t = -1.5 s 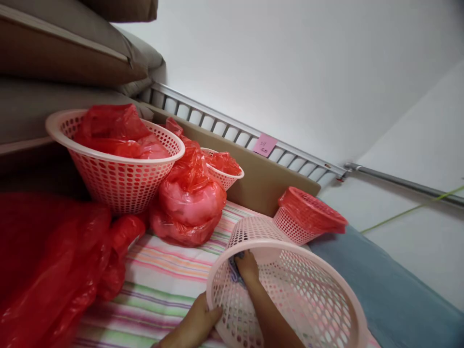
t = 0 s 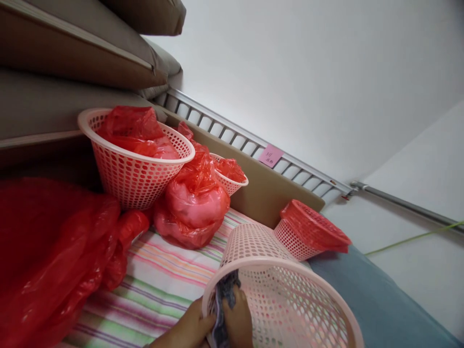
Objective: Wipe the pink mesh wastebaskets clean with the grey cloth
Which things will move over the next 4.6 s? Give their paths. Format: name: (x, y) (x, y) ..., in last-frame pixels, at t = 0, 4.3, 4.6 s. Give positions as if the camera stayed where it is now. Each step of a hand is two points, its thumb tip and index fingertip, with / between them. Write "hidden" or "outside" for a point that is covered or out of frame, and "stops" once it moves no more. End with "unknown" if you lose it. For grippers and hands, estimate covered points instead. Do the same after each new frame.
pink mesh wastebasket: (274, 292) (265, 287) (265, 290)
left hand: (224, 315)/(229, 302) (221, 305)/(221, 272) (217, 297)/(221, 271)

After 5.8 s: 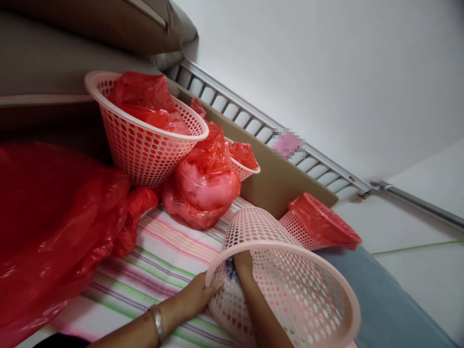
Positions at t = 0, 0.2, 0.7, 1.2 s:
grey cloth: (230, 268) (225, 278) (223, 272) (232, 264)
left hand: (226, 282)/(235, 275) (224, 281)/(232, 272) (219, 264)/(223, 248) (224, 277)/(228, 256)
right hand: (234, 248)/(231, 247) (228, 273)/(228, 263) (229, 265)/(227, 254) (230, 244)/(227, 244)

